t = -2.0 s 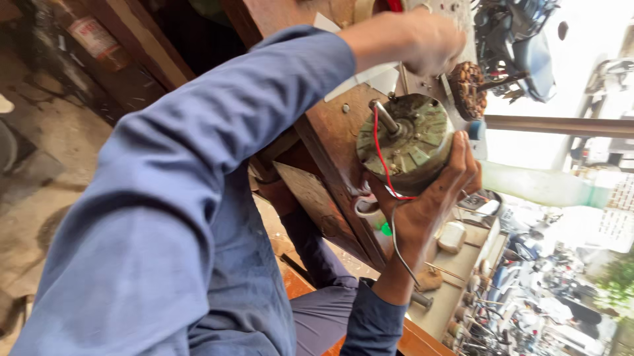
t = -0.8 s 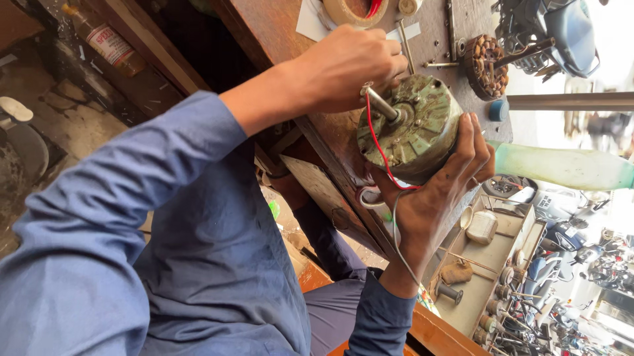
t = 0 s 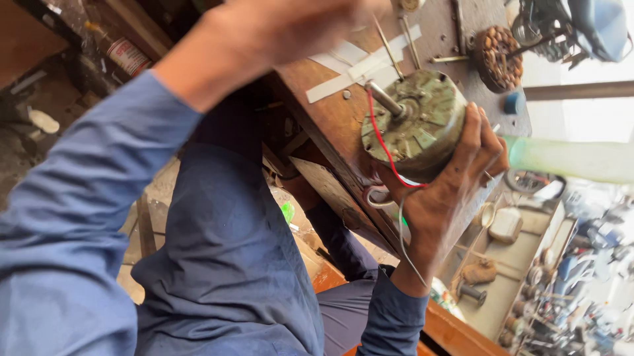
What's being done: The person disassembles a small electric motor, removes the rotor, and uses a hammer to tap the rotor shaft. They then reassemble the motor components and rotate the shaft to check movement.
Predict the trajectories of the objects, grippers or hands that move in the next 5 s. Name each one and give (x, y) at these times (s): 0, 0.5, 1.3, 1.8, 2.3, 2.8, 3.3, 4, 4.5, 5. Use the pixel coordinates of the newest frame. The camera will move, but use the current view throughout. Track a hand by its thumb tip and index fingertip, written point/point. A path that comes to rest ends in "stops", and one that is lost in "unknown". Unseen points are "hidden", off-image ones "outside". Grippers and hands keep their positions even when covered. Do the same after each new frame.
greenish motor housing with rotor and shaft: (412, 123) (454, 105) (427, 132) (324, 273) (303, 205) (298, 200) (305, 217) (298, 216) (306, 214) (302, 230)
round motor end cover with black interior: hidden hidden (474, 112) (391, 144) (327, 169) (314, 166) (325, 187) (319, 185) (325, 181) (321, 194)
copper-wound stator with red and black wires: hidden hidden (449, 123) (374, 158) (316, 185) (306, 184) (314, 203) (307, 202) (315, 199) (309, 215)
hammer with wooden handle: hidden (485, 207) (485, 207) (485, 207) (487, 180) (402, 258) (350, 262) (350, 248) (345, 264) (346, 294)
long thin bolt: (387, 46) (438, 57) (518, 73) (518, 73) hidden hidden hidden hidden hidden hidden
long thin bolt: hidden hidden hidden hidden (287, 217) (293, 227) (304, 245) (294, 245) (301, 243) (303, 260)
left hand: (373, 37)/(372, 27) (512, 15)/(494, 2) (452, 137)/(450, 64) (290, 218)/(349, 187) (265, 171)/(336, 169) (265, 163)/(306, 164) (284, 180)/(317, 181) (279, 178)/(311, 180) (283, 184)/(317, 181) (286, 199)/(321, 173)
right hand: (361, 160)/(471, 110) (399, 150)/(522, 92) (400, 157)/(515, 159) (354, 319)/(404, 289) (449, 187)/(488, 199) (393, 286)/(379, 268) (339, 290)/(332, 266) (340, 284)/(329, 265) (338, 292)/(323, 269) (362, 318)/(333, 308)

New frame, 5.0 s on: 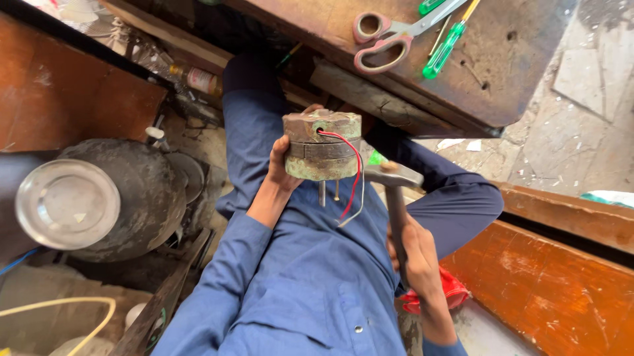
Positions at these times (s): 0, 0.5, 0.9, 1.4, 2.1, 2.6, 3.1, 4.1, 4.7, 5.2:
greenish motor housing with rotor and shaft: (322, 164) (321, 161) (320, 155) (309, 138) (308, 147) (307, 151) (316, 138) (357, 173) (355, 174) (353, 179)
round motor end cover with black interior: (322, 125) (319, 118) (318, 114) (299, 99) (297, 104) (293, 110) (302, 97) (348, 134) (339, 142) (367, 156)
copper-wound stator with red and black wires: (322, 148) (321, 143) (319, 136) (305, 118) (304, 127) (302, 133) (312, 122) (352, 160) (345, 164) hidden
hammer with wooden handle: (396, 208) (415, 204) (488, 148) (499, 101) stops
long thin bolt: (337, 190) (337, 187) (335, 182) (327, 162) (437, 153) hidden hidden hidden hidden hidden
left hand: (284, 138)/(319, 109) (282, 138)/(316, 105) (276, 129)/(312, 108) (260, 125)/(302, 105) (258, 131)/(297, 107) (255, 136)/(293, 109) (278, 133)/(293, 90) (323, 184)/(333, 99) (328, 185)/(321, 118) (357, 207)/(357, 125)
right hand: (420, 223)/(395, 228) (415, 223)/(397, 232) (476, 173)/(474, 181) (383, 173)/(382, 173) (418, 182)/(409, 199) outside (290, 165)/(352, 106) (344, 197)/(385, 134) (335, 204)/(376, 133) (338, 214)/(379, 139)

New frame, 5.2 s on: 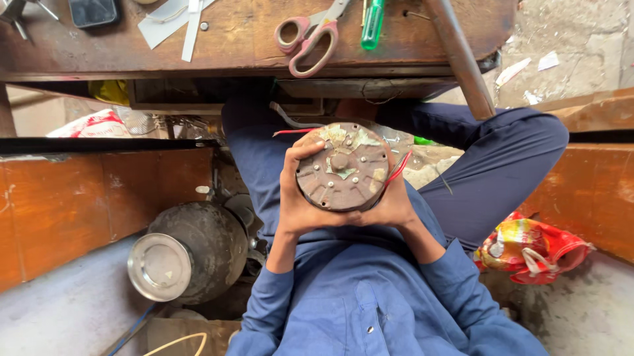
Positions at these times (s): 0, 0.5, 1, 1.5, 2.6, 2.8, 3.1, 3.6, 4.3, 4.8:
greenish motor housing with rotor and shaft: (347, 188) (362, 179) (364, 179) (381, 182) (359, 168) (359, 167) (359, 165) (350, 164) (343, 168) (352, 171)
round motor end cover with black interior: (341, 166) (364, 158) (367, 159) (457, 132) (178, 2) outside outside hidden hidden hidden
copper-wound stator with red and black wires: hidden hidden hidden hidden (357, 151) (357, 150) (359, 149) (348, 149) (310, 137) (297, 135)
left hand: (357, 212)/(320, 145) (386, 215)/(339, 143) (392, 216)/(356, 139) (406, 207)/(439, 104) (104, 6)/(192, 0) outside/(214, 8) (264, 88)/(235, 50) (352, 188)/(328, 116) (290, 164)/(302, 124) (270, 165)/(291, 127)
right hand: (349, 223)/(364, 139) (360, 215)/(369, 148) (364, 215)/(384, 136) (368, 215)/(384, 136) (358, 193)/(368, 128) (360, 191)/(369, 126) (364, 191)/(372, 123) (353, 197)/(370, 119) (327, 199)/(354, 130) (347, 201)/(369, 135)

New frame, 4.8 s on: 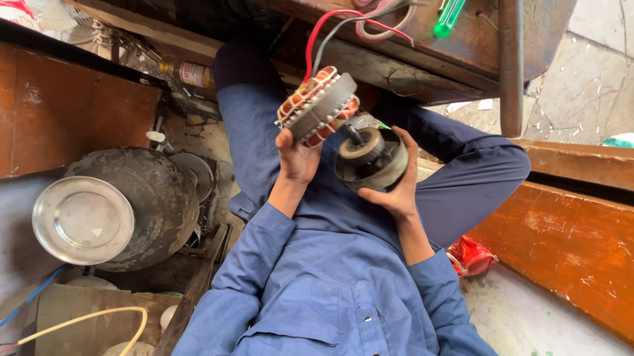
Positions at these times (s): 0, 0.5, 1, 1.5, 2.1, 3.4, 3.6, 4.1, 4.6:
greenish motor housing with rotor and shaft: (371, 160) (390, 169) (399, 167) (396, 160) (395, 156) hidden hidden (379, 164) (361, 150)
copper-wound stator with red and black wires: (318, 107) (293, 94) (292, 89) (297, 91) (319, 102) (441, 237) (434, 230) (276, 142) (83, 72)
left hand: (284, 132)/(308, 95) (244, 111)/(305, 74) (242, 107)/(304, 72) (251, 113)/(305, 73) (280, 127)/(312, 93) (329, 263)/(387, 199) (316, 280)/(376, 209) (255, 212)/(246, 94) (66, 117)/(62, 49)
right hand: (360, 190)/(394, 127) (419, 200)/(392, 137) (435, 198)/(396, 127) (428, 187)/(398, 135) (424, 186)/(392, 129) (459, 187)/(442, 141) (454, 193)/(439, 148) (409, 186)/(388, 140) (385, 167)/(373, 140)

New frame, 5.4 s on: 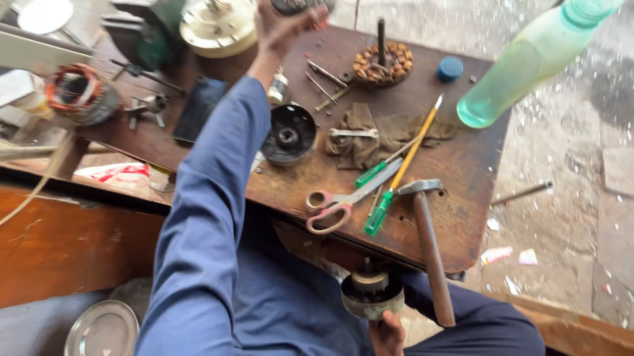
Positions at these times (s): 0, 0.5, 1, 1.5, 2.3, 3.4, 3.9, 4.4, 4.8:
greenish motor housing with rotor and shaft: (372, 293) (381, 288) (384, 283) (380, 282) (370, 303) (330, 261) (353, 279) stops
right hand: (388, 309)/(385, 280) (400, 309)/(393, 277) (402, 308)/(393, 276) (399, 305)/(392, 273) (386, 329)/(383, 282) (373, 323)/(363, 287) (342, 319)/(337, 316) (367, 314)/(351, 316) (366, 322)/(349, 314)

